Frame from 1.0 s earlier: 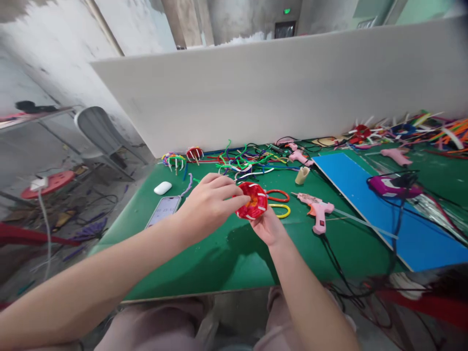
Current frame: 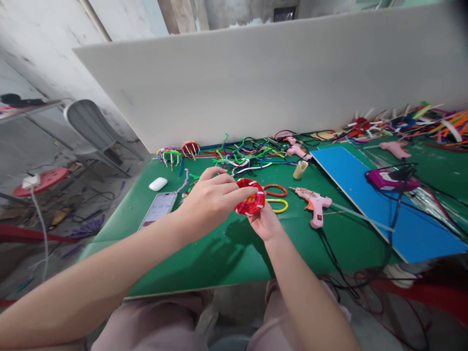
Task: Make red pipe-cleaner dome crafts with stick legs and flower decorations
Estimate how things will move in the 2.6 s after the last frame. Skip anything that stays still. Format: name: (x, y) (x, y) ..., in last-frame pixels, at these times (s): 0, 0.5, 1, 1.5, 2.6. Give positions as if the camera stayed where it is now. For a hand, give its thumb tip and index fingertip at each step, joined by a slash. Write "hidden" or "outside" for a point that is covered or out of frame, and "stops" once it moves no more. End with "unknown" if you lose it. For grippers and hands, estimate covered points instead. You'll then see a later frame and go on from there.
red pipe-cleaner dome with white stick legs and flowers: (249, 198) (244, 196) (230, 196) (221, 205) (176, 171)
left hand: (241, 196)/(255, 191) (229, 195)/(238, 195) (209, 197)/(214, 196) (200, 204)/(201, 206) (179, 183)/(177, 183)
right hand: (250, 192)/(251, 191) (251, 194)/(252, 192) (247, 196)/(248, 190) (241, 201)/(240, 193) (239, 202)/(237, 200)

